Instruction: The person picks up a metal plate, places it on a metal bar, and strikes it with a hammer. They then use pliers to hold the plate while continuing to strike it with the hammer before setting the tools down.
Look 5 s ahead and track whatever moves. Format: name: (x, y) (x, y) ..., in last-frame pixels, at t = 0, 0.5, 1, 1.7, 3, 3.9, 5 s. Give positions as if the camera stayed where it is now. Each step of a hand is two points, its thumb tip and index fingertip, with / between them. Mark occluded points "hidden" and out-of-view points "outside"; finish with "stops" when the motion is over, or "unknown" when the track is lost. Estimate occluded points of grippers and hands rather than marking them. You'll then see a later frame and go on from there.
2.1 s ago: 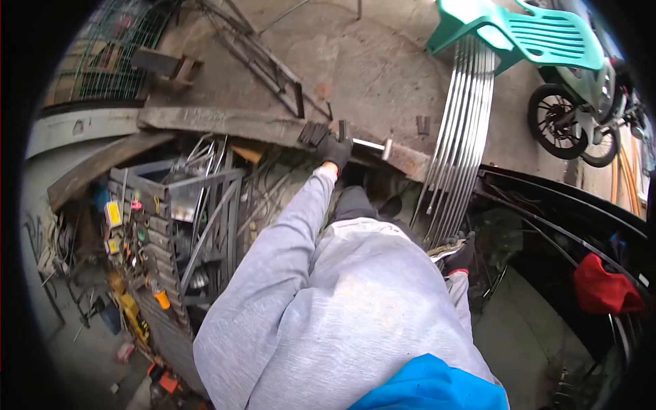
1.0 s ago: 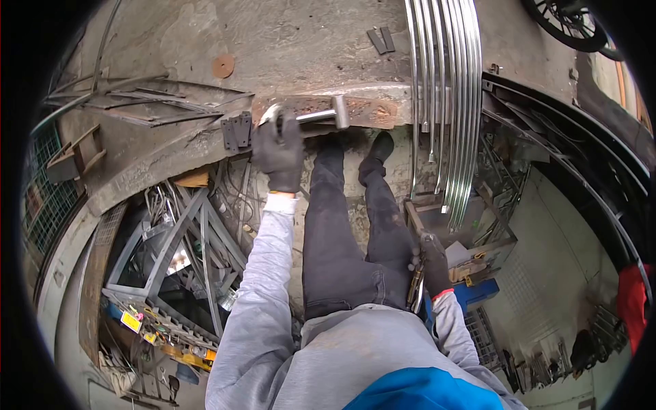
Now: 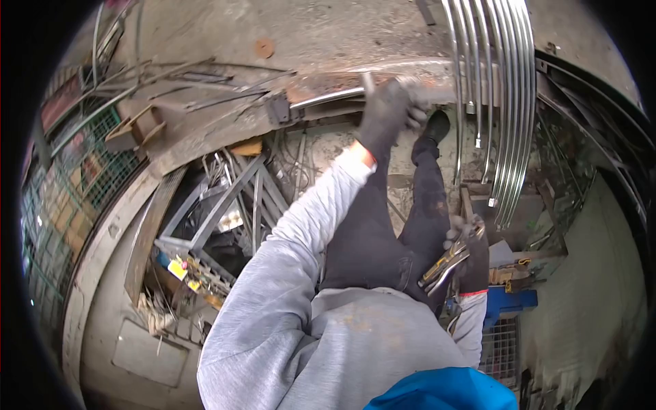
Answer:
flat dark metal plate: (459, 105) (486, 188) (494, 200) (482, 204) (479, 193) (472, 189) (448, 161)
locking pliers: (447, 262) (466, 281) (467, 335) (464, 342) (480, 320) (478, 321) (480, 273)
left hand: (406, 90)/(418, 92) (446, 291)/(434, 226) (459, 326)/(464, 314) (433, 320)/(435, 305) (437, 340)/(444, 313) (428, 329)/(435, 297) (446, 254)/(438, 231)
right hand: (467, 226)/(463, 220) (508, 257)/(516, 235) (496, 330)/(507, 315) (481, 342)/(496, 327) (492, 317)/(508, 289) (488, 320)/(503, 286) (501, 258)/(485, 235)

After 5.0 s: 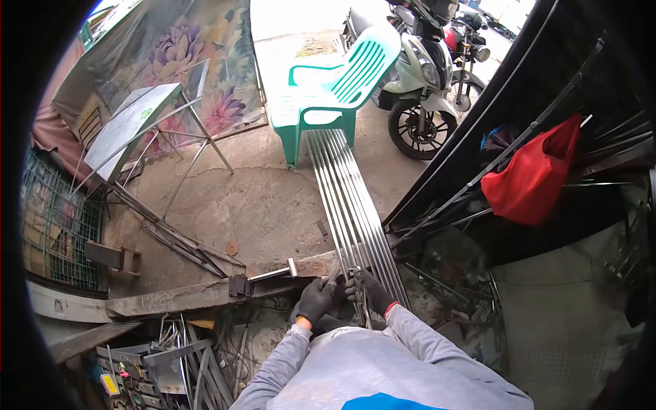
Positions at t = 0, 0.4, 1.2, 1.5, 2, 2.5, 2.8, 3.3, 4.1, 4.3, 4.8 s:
flat dark metal plate: (333, 277) (314, 282) (314, 277) hidden hidden hidden hidden hidden (319, 264) stops
locking pliers: (362, 297) (358, 308) (329, 286) (321, 279) (319, 283) (320, 280) (329, 283) (342, 279) (330, 267) stops
left hand: (333, 285)/(328, 284) (312, 287)/(310, 285) (315, 281)/(319, 283) (309, 279)/(311, 275) (308, 278)/(307, 273) (312, 276)/(307, 270) (318, 278)/(314, 274) (311, 268)/(305, 262) (317, 267)/(314, 260) stops
right hand: (357, 272)/(350, 275) (362, 281)/(351, 287) (325, 272)/(327, 269) (313, 267)/(317, 258) (311, 272)/(316, 260) (313, 270)/(317, 259) (323, 272)/(327, 263) (341, 263)/(337, 267) (325, 270)/(333, 262) stops

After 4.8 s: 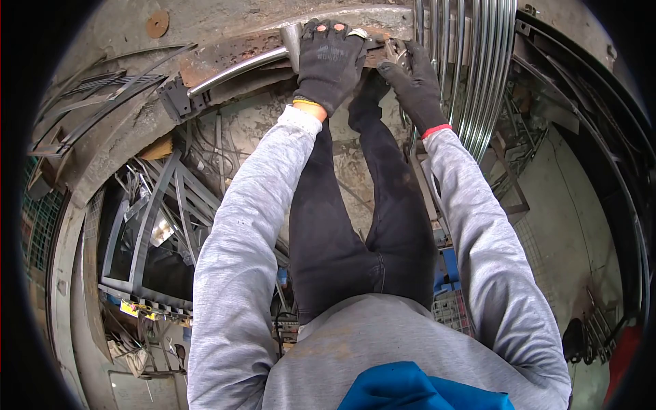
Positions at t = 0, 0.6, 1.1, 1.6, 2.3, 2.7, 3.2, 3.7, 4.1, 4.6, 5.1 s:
steel hammer: (254, 61) (254, 61) (254, 61) (267, 57) (351, 62) (343, 50) (347, 46) (299, 47) (251, 59) (242, 66) (242, 66)
flat dark metal plate: (373, 44) (371, 44) (370, 44) (353, 47) (358, 48) (361, 48) (358, 48) (351, 48) (350, 47) (364, 44) (353, 46)
locking pliers: (398, 56) (395, 58) (393, 57) (387, 52) (388, 48) (383, 48) (381, 50) (381, 50) (380, 52) (400, 84) (385, 56)
left hand: (362, 53)/(357, 37) (363, 51)/(359, 40) (363, 51)/(357, 40) (279, 63)/(261, 36) (360, 90)/(355, 86) (361, 77)/(351, 72) (362, 69)/(352, 62) (312, 61)/(299, 57) (262, 68)/(248, 48) (345, 54)/(346, 36) (333, 45)/(340, 32)
right hand: (378, 66)/(404, 41) (375, 66)/(403, 43) (375, 68)/(401, 42) (378, 65)/(405, 41) (377, 62)/(405, 42) (373, 64)/(403, 44) (374, 67)/(400, 51) (373, 65)/(400, 49) (368, 66)/(398, 51) (383, 66)/(387, 47) (376, 71)/(390, 37)

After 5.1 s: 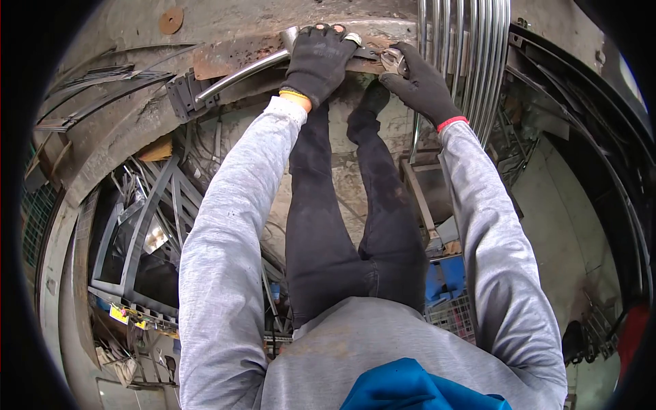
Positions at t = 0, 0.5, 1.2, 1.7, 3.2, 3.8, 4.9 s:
steel hammer: (256, 66) (256, 66) (256, 66) (271, 62) (268, 60) (257, 66) (257, 66)
flat dark metal plate: (365, 53) (363, 53) (362, 52) (349, 47) (352, 41) (391, 32) (366, 52)
locking pliers: (394, 64) (389, 61) (382, 60) (380, 58) (384, 55) (415, 120) (409, 71)
left hand: (346, 51)/(353, 39) (343, 52)/(354, 38) (346, 54)/(353, 40) (278, 67)/(268, 52) (280, 61)/(262, 47) (392, 55)/(379, 53) (368, 61)/(353, 38)
right hand: (385, 77)/(398, 46) (383, 75)/(392, 40) (381, 73)/(395, 40) (381, 71)/(398, 39) (378, 65)/(393, 34) (412, 77)/(404, 92) (399, 74)/(411, 51)

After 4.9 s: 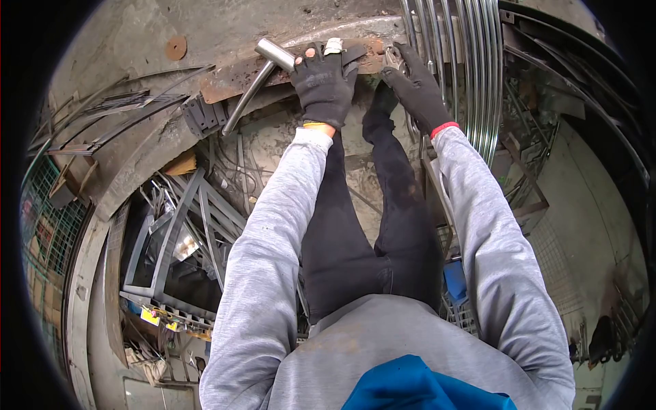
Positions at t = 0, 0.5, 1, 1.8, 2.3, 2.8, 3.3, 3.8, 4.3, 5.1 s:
steel hammer: (257, 82) (257, 82) (257, 82) (257, 82) (266, 75) (327, 65) (351, 73) (301, 64) (243, 86) (243, 86)
flat dark metal plate: (352, 54) (355, 54) (355, 56) (355, 56) (338, 63) (345, 62) (342, 62) (339, 63) (339, 63) (358, 57)
locking pliers: (396, 66) (379, 60) (376, 61) (371, 59) (364, 59) (364, 59) (367, 58) (363, 59) (365, 60) (393, 89)
left hand: (355, 63)/(336, 43) (353, 66)/(341, 53) (352, 65)/(342, 51) (351, 64)/(341, 52) (276, 81)/(257, 71) (319, 88)/(324, 84) (341, 89)/(342, 80) (301, 78)/(286, 74) (321, 74)/(300, 57) (351, 68)/(343, 54)
right hand: (385, 71)/(396, 46) (367, 66)/(376, 45) (365, 69)/(378, 43) (361, 74)/(377, 46) (360, 73)/(384, 46) (359, 73)/(384, 40) (358, 73)/(385, 39) (360, 73)/(383, 41) (360, 72)/(385, 39) (375, 67)/(379, 48)

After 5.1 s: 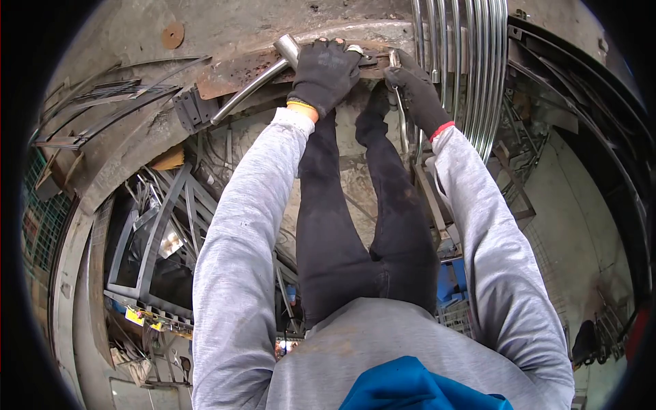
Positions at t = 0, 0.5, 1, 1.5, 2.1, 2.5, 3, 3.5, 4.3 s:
steel hammer: (260, 79) (260, 79) (260, 79) (260, 79) (305, 72) (369, 73) (285, 75) (269, 81) (269, 81)
flat dark metal plate: (367, 60) (362, 62) (361, 62) (345, 61) (345, 61) (339, 62) (384, 39) (450, 81) (588, 309)
locking pliers: (399, 96) (383, 68) (381, 67) (377, 66) (376, 66) (382, 66) (418, 100) (460, 178) (504, 317)
left hand: (358, 71)/(351, 56) (357, 70)/(353, 52) (355, 69)/(351, 53) (332, 73)/(323, 46) (298, 86)/(296, 91) (357, 83)/(348, 77) (293, 76)/(284, 59) (450, 144)/(419, 117) (550, 355)/(542, 330)
right hand: (384, 73)/(388, 52) (375, 83)/(383, 43) (377, 85)/(381, 48) (378, 80)/(387, 43) (376, 80)/(387, 42) (375, 69)/(388, 34) (407, 62)/(380, 61) (470, 125)/(440, 138) (556, 314)/(555, 280)

